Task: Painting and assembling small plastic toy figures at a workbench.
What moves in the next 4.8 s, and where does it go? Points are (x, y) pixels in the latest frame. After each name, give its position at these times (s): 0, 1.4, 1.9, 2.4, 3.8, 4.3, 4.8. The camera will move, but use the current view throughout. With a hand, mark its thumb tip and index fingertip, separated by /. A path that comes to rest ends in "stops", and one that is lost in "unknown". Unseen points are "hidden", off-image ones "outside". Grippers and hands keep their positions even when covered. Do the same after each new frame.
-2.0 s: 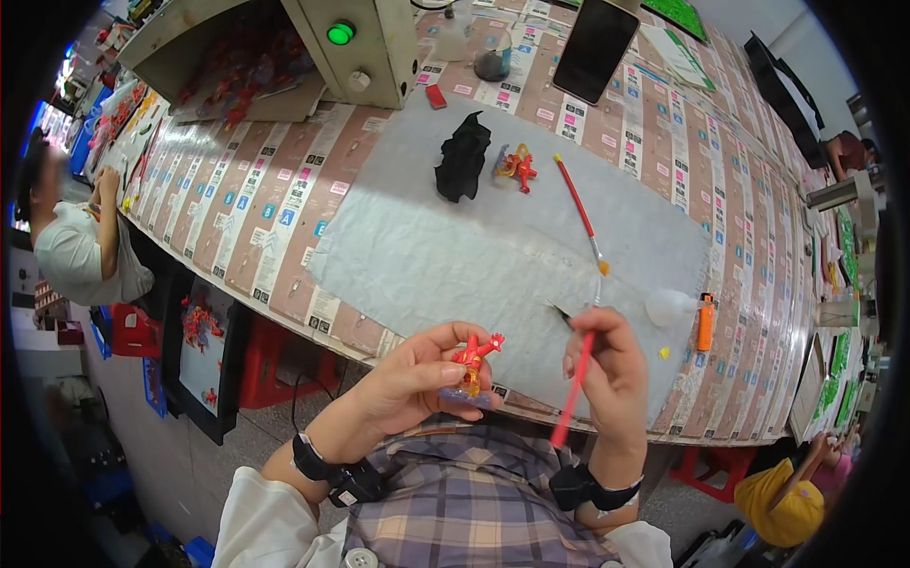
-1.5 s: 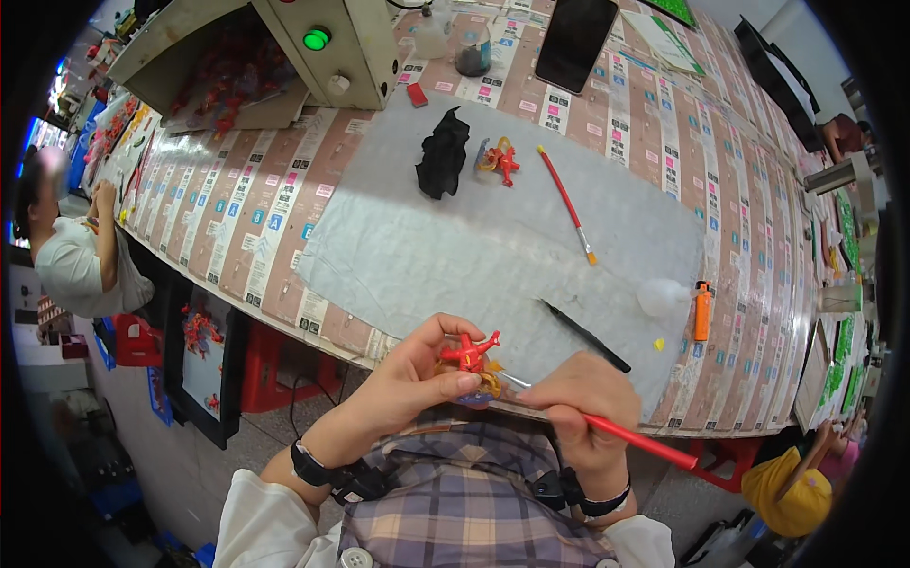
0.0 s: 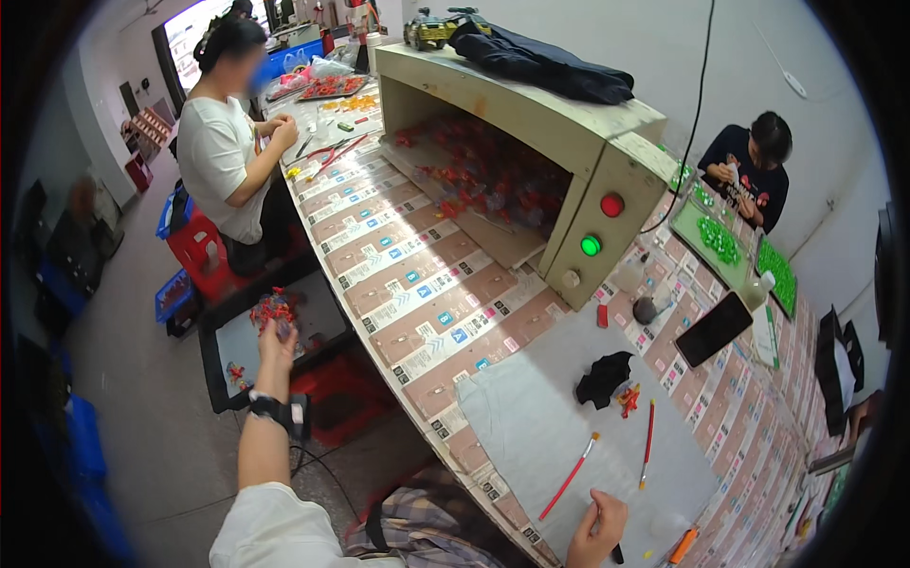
red toy figure with translucent base: hidden hidden (500, 257) (575, 494) (573, 528) (568, 537) (569, 529)
left hand: (269, 316)/(276, 318) (505, 180)/(501, 172) (499, 242)/(502, 232) (581, 503)/(592, 476) (564, 530)/(583, 519) (562, 541)/(580, 531) (562, 541)/(577, 528)
right hand: (596, 507)/(597, 493) (538, 523)/(545, 510) (541, 522)/(548, 508) (595, 516)/(609, 500) (573, 540)/(589, 530) (573, 547)/(587, 538) (572, 543)/(581, 536)

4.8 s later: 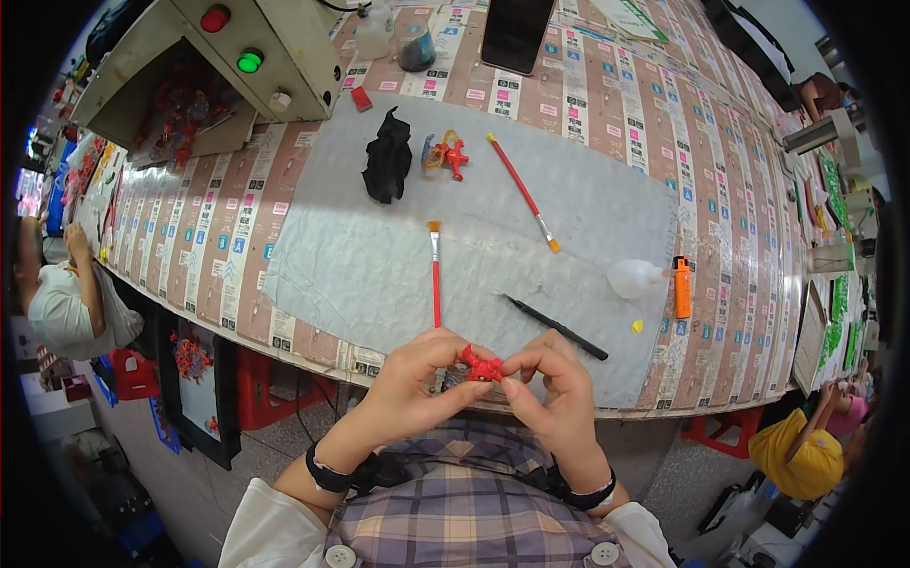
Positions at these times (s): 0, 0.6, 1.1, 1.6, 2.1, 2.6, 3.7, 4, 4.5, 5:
red toy figure with translucent base: (481, 369) (467, 357) (470, 370) (460, 376) (457, 380) (458, 380) (457, 379) (450, 372) (464, 363) (476, 362)
translucent white glue bottle: (634, 278) (634, 278) (658, 306) (610, 358) (597, 377) (584, 381) (622, 376) (675, 311) (643, 280) (643, 280)
left hand: (483, 389)/(490, 362) (476, 372)/(482, 350) (485, 384)/(496, 344) (487, 407)/(487, 343) (490, 409)/(477, 353) (488, 410)/(476, 351) (489, 406)/(476, 353) (480, 399)/(465, 343) (453, 349)/(468, 318) (469, 374)/(473, 347)
right hand: (499, 384)/(506, 370) (665, 314)/(695, 294) (638, 307)/(655, 282) (616, 382)/(608, 340) (622, 398)/(613, 355) (597, 399)/(601, 358) (653, 380)/(637, 348) (669, 315)/(683, 293) (642, 306)/(677, 286) (497, 379)/(503, 358)

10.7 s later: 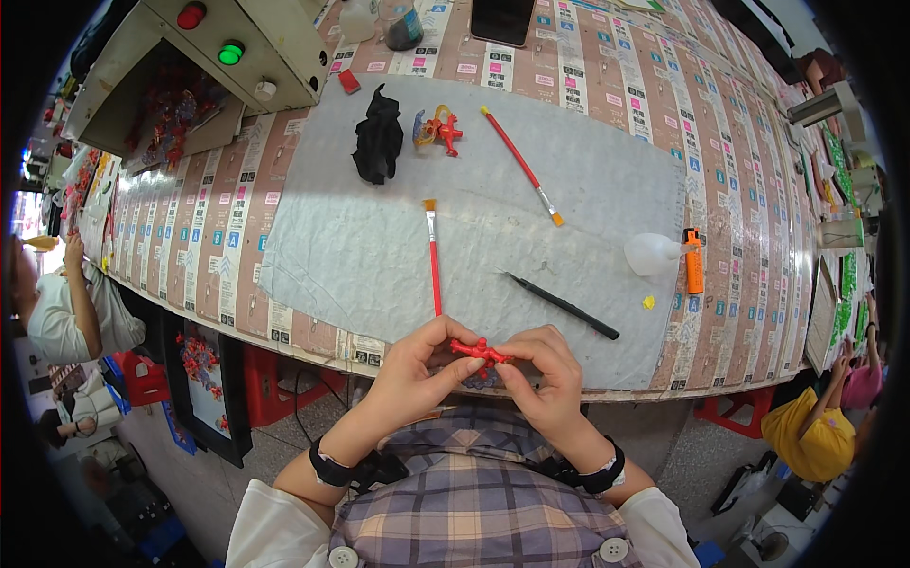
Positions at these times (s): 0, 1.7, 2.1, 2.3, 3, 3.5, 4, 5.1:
red toy figure with translucent base: (479, 354) (480, 353) (481, 353) (480, 352) (475, 347) (477, 348) (389, 326) (459, 368)
wide red-handled paintbrush: (434, 266) (434, 266) (434, 266) (434, 266) (434, 266) (434, 266) (434, 266) (543, 414)

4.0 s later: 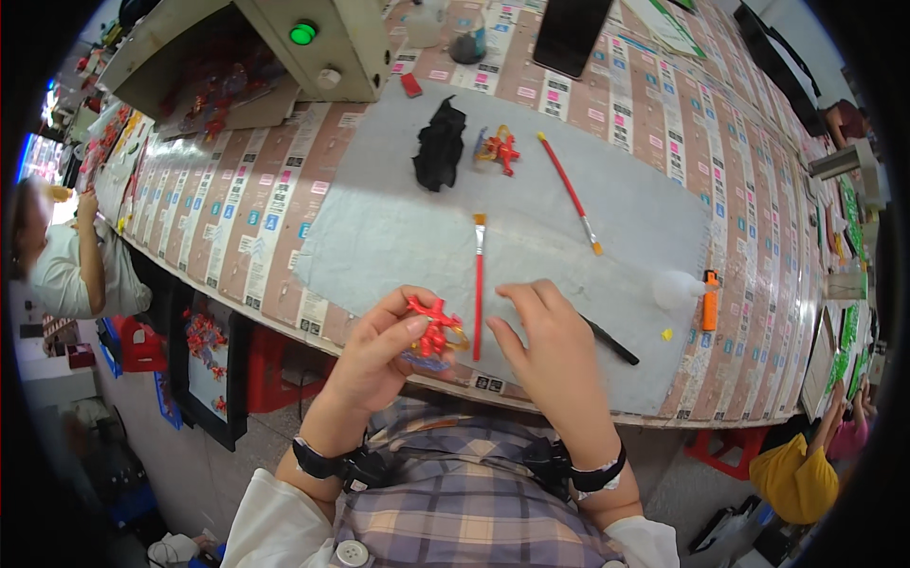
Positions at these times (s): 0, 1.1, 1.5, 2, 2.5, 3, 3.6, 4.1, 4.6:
red toy figure with translucent base: (434, 329) (494, 377) (493, 383) (493, 376) (497, 377) (496, 375) (492, 366) (490, 363) (496, 360)
wide red-handled paintbrush: (479, 287) (602, 415) (574, 406) (562, 421) (584, 425) (626, 407) (621, 387) (556, 376) (565, 381)
left hand: (418, 321)/(434, 303) (491, 330)/(506, 351) (495, 328)/(504, 363) (493, 323)/(506, 359) (489, 327)/(504, 353) (488, 345)/(498, 347) (460, 299)/(502, 342) (464, 370)/(490, 332) (504, 384)/(502, 325)
right hand: (498, 322)/(510, 294) (515, 408)/(535, 400) (504, 387)/(518, 384) (489, 405)/(514, 404) (500, 407)/(523, 402) (542, 399)/(550, 402) (582, 366)/(573, 360) (511, 378)/(511, 365) (517, 379)/(524, 365)

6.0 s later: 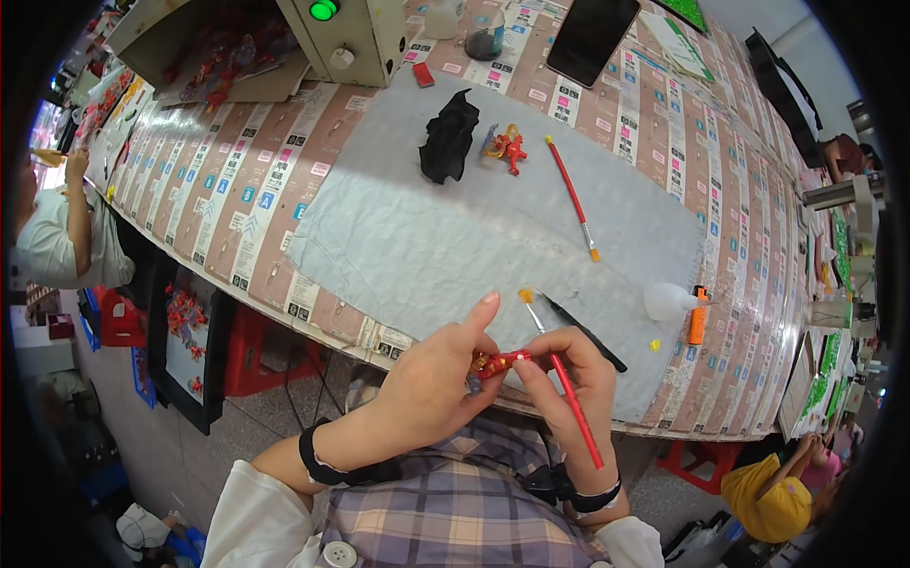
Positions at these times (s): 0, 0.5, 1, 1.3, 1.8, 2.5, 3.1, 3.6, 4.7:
red toy figure with translucent base: (498, 365) (501, 368) (497, 373) (494, 371) (479, 358) (487, 367) (477, 368) (482, 371) (484, 373)
wide red-handled paintbrush: (562, 376) (568, 372) (563, 387) (561, 397) (489, 304) stops
slim black craft knife: (586, 331) (586, 331) (586, 331) (586, 331) (582, 325) (589, 315) (520, 381) hidden (566, 398)
left hand: (495, 380)/(493, 295) (512, 401)/(484, 293) (498, 390)/(465, 286) (487, 387)/(460, 283) (474, 373)/(443, 275) (483, 387)/(457, 271) (473, 372)/(473, 279) (473, 374)/(472, 280) (478, 370)/(480, 288)
right hand: (513, 364)/(525, 353) (528, 361)/(534, 348) (517, 380)/(529, 366) (511, 393)/(528, 379) (556, 326)/(565, 306) (584, 329)/(592, 306) (514, 387)/(512, 337) (498, 384)/(506, 335) (505, 389)/(508, 340)

